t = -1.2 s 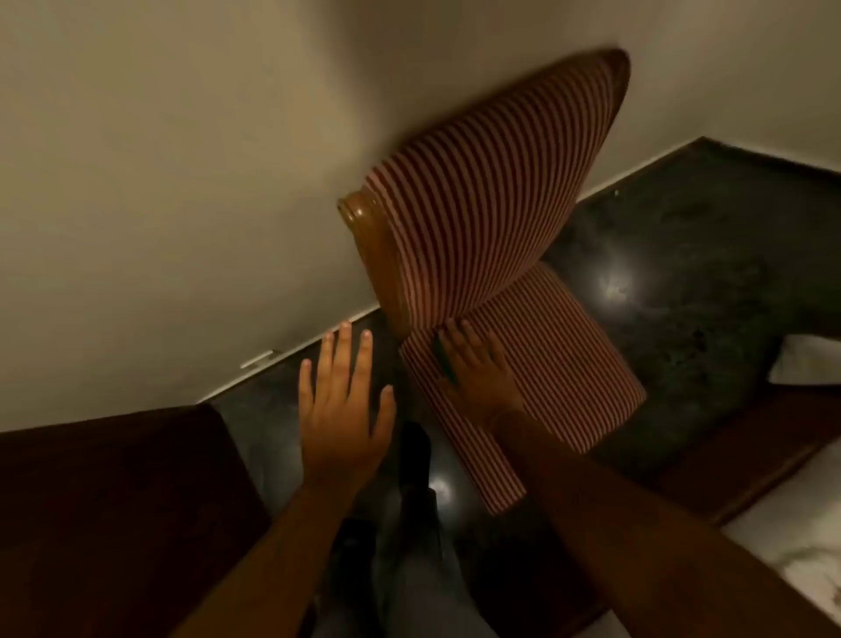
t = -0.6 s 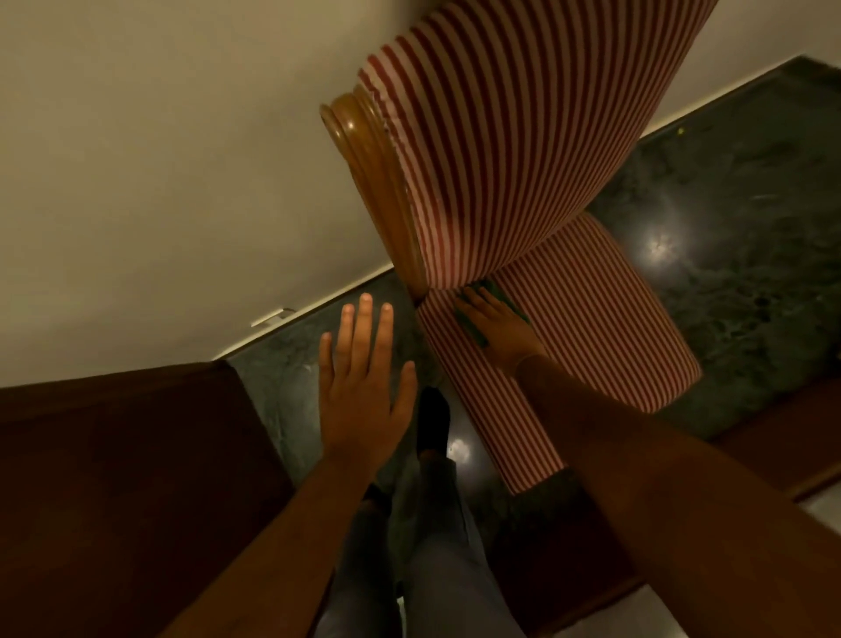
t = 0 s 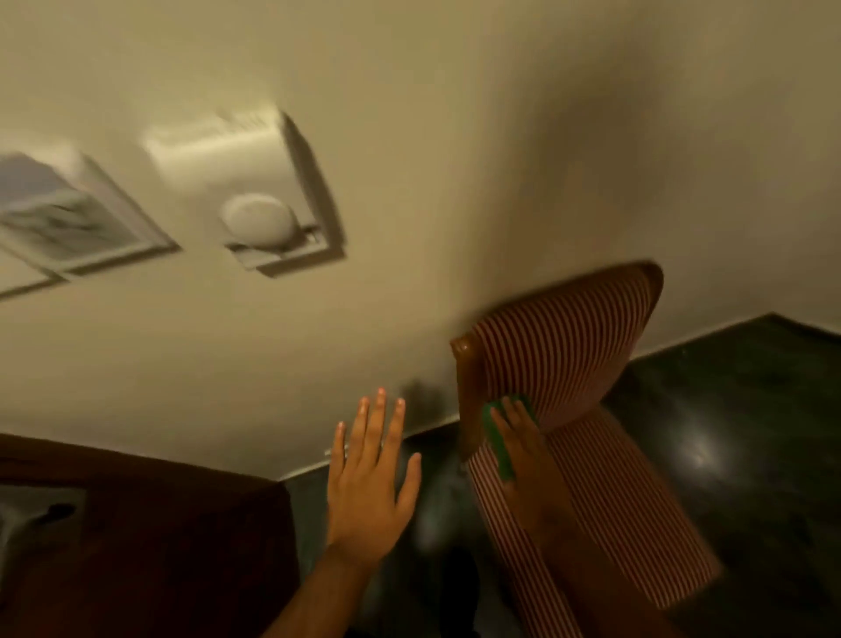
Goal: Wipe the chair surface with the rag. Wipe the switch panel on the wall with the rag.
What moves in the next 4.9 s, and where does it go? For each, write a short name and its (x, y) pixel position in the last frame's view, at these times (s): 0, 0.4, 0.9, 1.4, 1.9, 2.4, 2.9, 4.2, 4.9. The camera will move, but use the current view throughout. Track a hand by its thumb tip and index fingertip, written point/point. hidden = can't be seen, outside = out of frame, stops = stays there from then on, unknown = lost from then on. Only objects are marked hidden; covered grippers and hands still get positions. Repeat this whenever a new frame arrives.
green rag: (507, 433) (458, 336) (181, 264) (132, 238) (183, 270) (160, 261) (142, 246) (111, 260) (99, 283)
left hand: (409, 452)/(389, 397) (290, 419)/(231, 347) (3, 374)/outside outside outside outside outside outside outside
right hand: (498, 452)/(494, 408) (476, 392)/(440, 301) (203, 341)/(118, 208) (171, 293)/(66, 196) (194, 297)/(128, 241) (161, 286)/(122, 227) (152, 267)/(80, 201) (119, 279)/(53, 215) (90, 300)/(63, 249)

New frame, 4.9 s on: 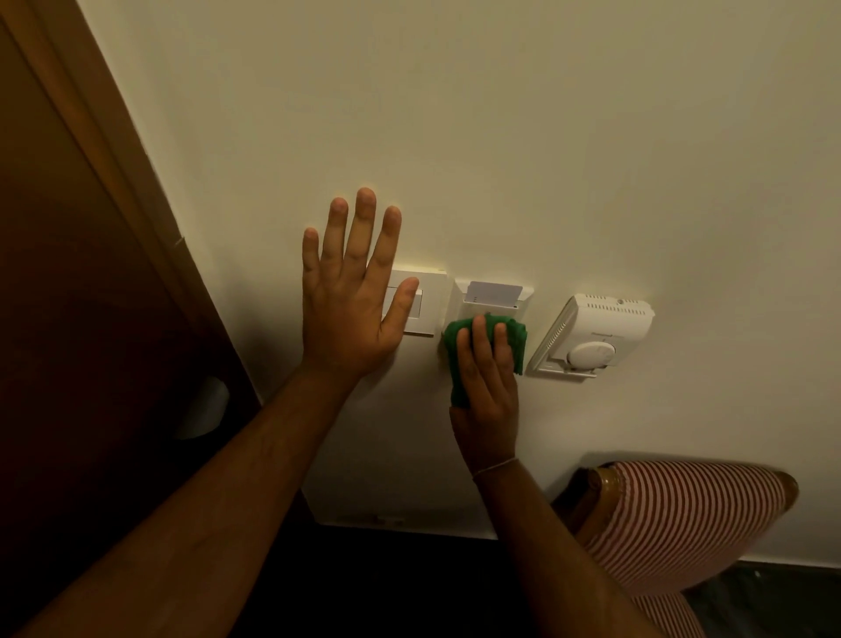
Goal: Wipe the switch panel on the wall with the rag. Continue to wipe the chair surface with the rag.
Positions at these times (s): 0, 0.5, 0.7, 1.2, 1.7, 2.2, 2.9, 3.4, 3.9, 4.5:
green rag: (484, 355) (477, 341) (510, 350) (495, 344) (505, 358) (464, 353) (563, 432) (654, 585) outside outside
left hand: (408, 276)/(380, 209) (405, 275)/(376, 207) (407, 274)/(380, 206) (403, 271)/(371, 203) (403, 268)/(368, 204) (404, 278)/(379, 206) (461, 467)/(447, 397) (543, 563)/(536, 500) (571, 635)/(562, 579) (554, 629)/(544, 577)
right hand: (467, 361)/(477, 330) (458, 349)/(476, 314) (487, 360)/(517, 327) (475, 353)/(506, 320) (482, 368)/(516, 334) (449, 383)/(464, 323) (541, 458)/(548, 404) (635, 607)/(627, 554) outside/(620, 624) outside/(606, 611)

